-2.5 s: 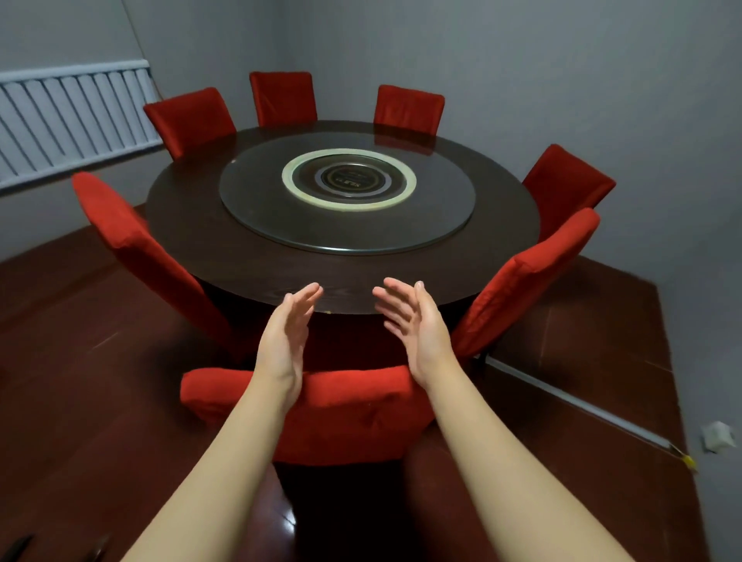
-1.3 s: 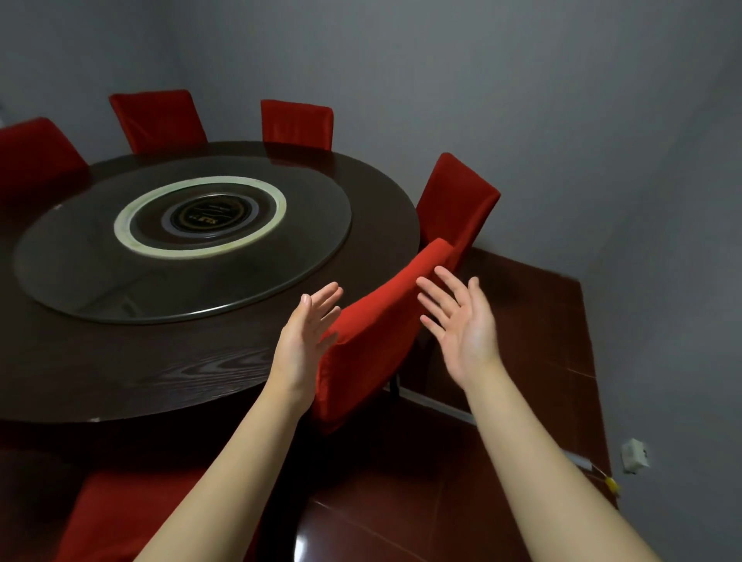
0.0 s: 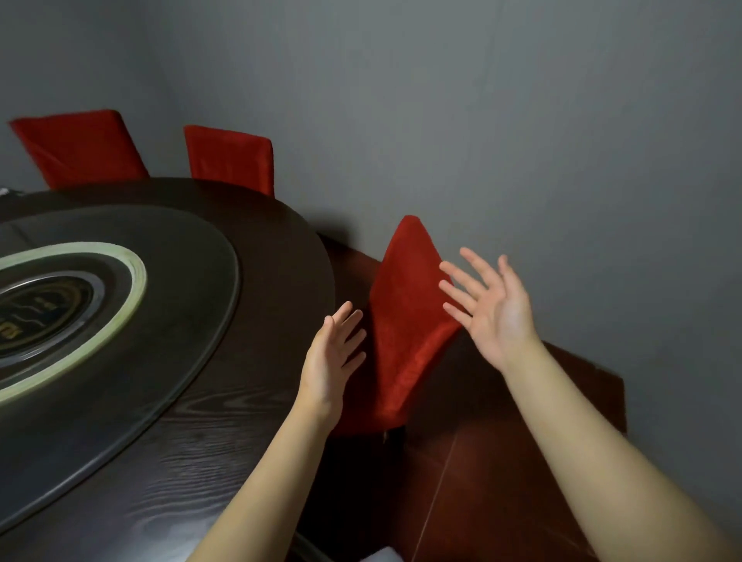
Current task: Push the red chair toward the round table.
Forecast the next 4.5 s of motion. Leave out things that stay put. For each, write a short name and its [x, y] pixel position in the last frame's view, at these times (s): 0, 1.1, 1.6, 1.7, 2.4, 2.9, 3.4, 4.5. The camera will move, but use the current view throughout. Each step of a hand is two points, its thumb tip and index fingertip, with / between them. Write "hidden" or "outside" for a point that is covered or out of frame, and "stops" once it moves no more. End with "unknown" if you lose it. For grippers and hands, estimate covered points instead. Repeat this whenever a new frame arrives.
red fabric-covered chair: [412, 311] [412, 311] [412, 311] [407, 291] [386, 284] [347, 233] [339, 227] [322, 214]
left hand: [332, 315]/[351, 302] [385, 217]/[374, 218] [463, 256]/[425, 252] [459, 276]/[428, 251] [419, 253]/[389, 245] [380, 199]/[357, 199] [372, 183]/[350, 185] [353, 176]/[339, 176]
right hand: [499, 257]/[458, 250] [401, 186]/[385, 191] [444, 243]/[408, 238] [442, 247]/[411, 242] [402, 233]/[378, 235] [352, 190]/[333, 197] [339, 179]/[327, 186] [322, 174]/[309, 178]

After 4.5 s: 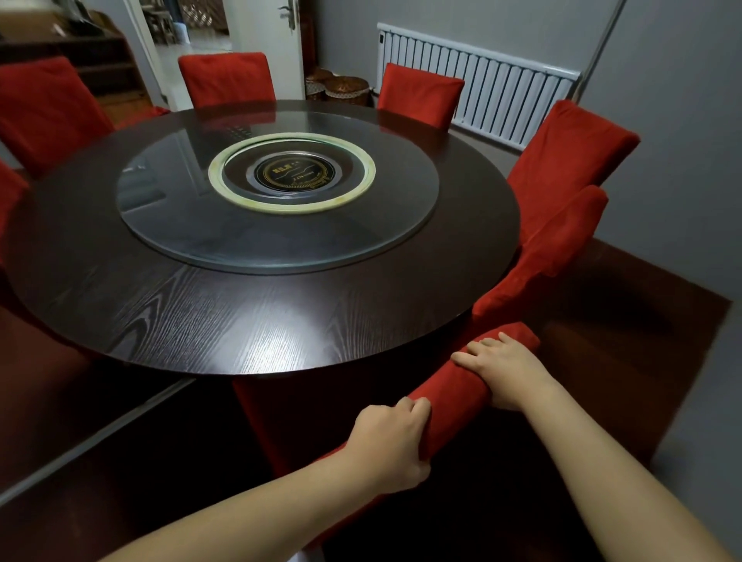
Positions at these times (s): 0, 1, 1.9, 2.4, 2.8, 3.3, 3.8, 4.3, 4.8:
red fabric-covered chair: [441, 415] [427, 466] stops
red fabric-covered chair: [8, 203] [8, 203] [8, 203] [8, 203] [8, 203] outside [3, 233] [0, 237] outside
left hand: [427, 456]/[419, 410] [315, 369]/[330, 369] outside outside outside outside outside outside outside
right hand: [479, 388]/[448, 353] [364, 327]/[339, 327] outside outside outside outside outside outside outside

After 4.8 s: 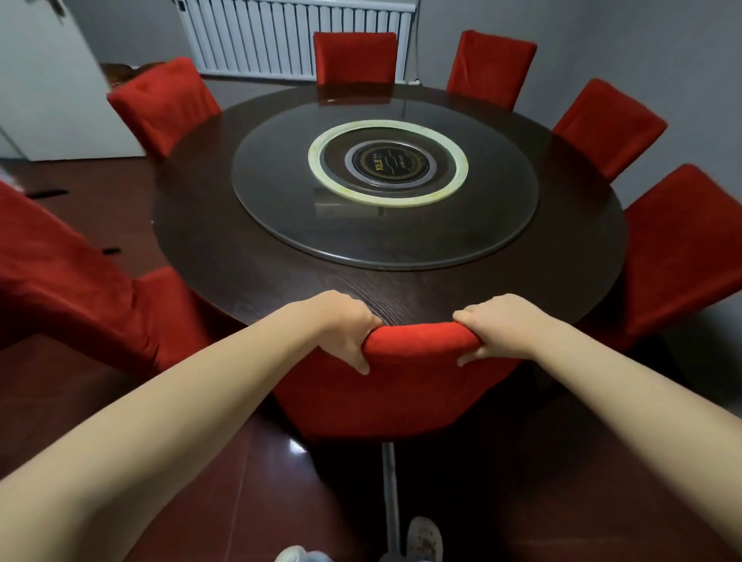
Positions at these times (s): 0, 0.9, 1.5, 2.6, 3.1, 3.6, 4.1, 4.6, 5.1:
red fabric-covered chair: [400, 377] [472, 439] [464, 439] [515, 407] [494, 402] [489, 407] [468, 410] stops
left hand: [368, 371]/[375, 335] [494, 482]/[470, 422] [452, 498]/[444, 446] [523, 432]/[509, 391] [505, 417]/[482, 372] [492, 426]/[468, 378] [436, 388]/[472, 360] outside outside
right hand: [454, 365]/[459, 326] [565, 438]/[550, 389] [569, 442]/[569, 402] [633, 417]/[638, 379] [601, 403]/[605, 366] [595, 418]/[587, 375] [593, 330]/[545, 330] [209, 385]/[141, 397] outside

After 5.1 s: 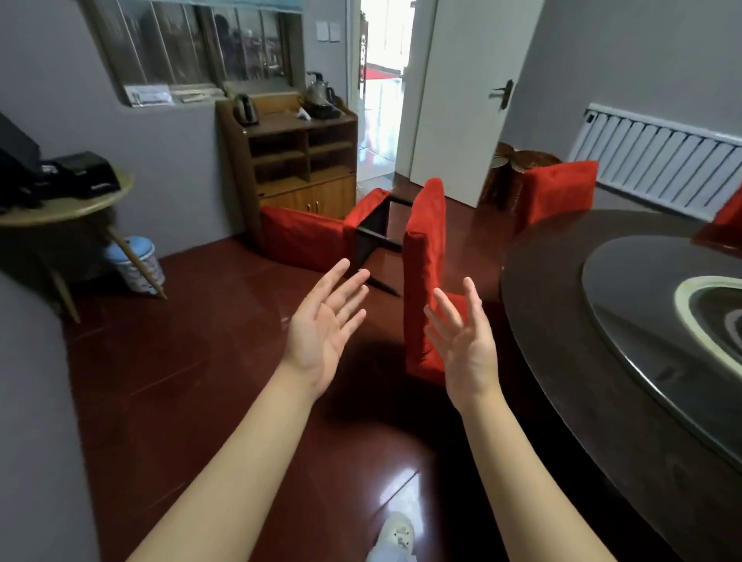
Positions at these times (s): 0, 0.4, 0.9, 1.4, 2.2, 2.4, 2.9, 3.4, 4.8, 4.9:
red fabric-covered chair: [424, 267] [424, 267] [424, 267] [424, 267] [424, 267] [424, 267] [427, 267] [426, 272] [458, 316] [461, 316]
left hand: [329, 278]/[350, 259] [329, 185]/[334, 172] [340, 134]/[349, 127] [395, 128]/[405, 124] [433, 180]/[450, 174] [414, 191]/[442, 187] [411, 202]/[432, 199] [413, 204]/[429, 195] [446, 235]/[457, 216] [451, 234]/[461, 217]
right hand: [470, 294]/[464, 273] [417, 194]/[413, 181] [403, 152]/[403, 146] [440, 153]/[443, 145] [474, 182]/[490, 184] [445, 187]/[465, 185] [404, 215]/[435, 218] [406, 226]/[422, 228] [473, 272]/[501, 276] [475, 270]/[505, 273]

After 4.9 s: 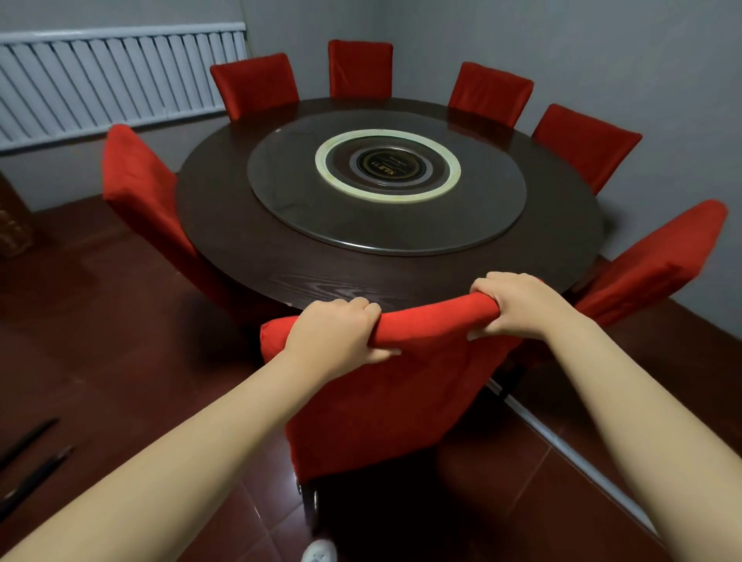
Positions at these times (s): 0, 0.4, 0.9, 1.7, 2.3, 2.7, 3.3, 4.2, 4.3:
red fabric-covered chair: [400, 377] [397, 370] [410, 359] [439, 369] [495, 387] [511, 384] [506, 369] [547, 394] [553, 387]
left hand: [397, 356]/[363, 328] [397, 344]/[358, 315] [401, 342]/[361, 318] [435, 353]/[397, 316] [493, 387]/[451, 350] [512, 382]/[470, 347] [506, 368]/[468, 343] [557, 403]/[521, 376] [561, 398]/[525, 372]
right hand: [466, 340]/[474, 307] [457, 329]/[479, 296] [462, 320]/[477, 287] [497, 330]/[499, 296] [561, 364]/[561, 330] [574, 363]/[569, 331] [555, 344]/[538, 307] [575, 367]/[554, 344] [578, 360]/[557, 338]

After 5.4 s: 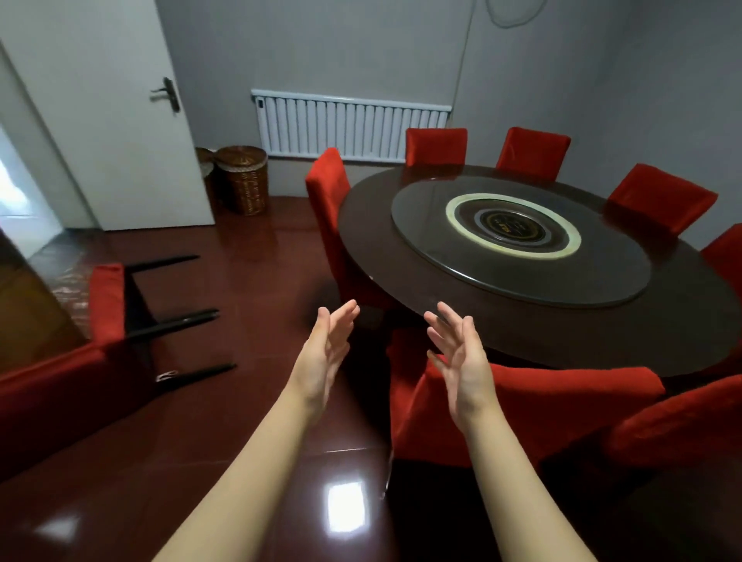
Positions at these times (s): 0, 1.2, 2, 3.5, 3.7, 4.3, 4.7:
left hand: [328, 308]/[359, 301] outside outside outside outside outside outside
right hand: [464, 316]/[435, 303] outside outside outside outside outside outside

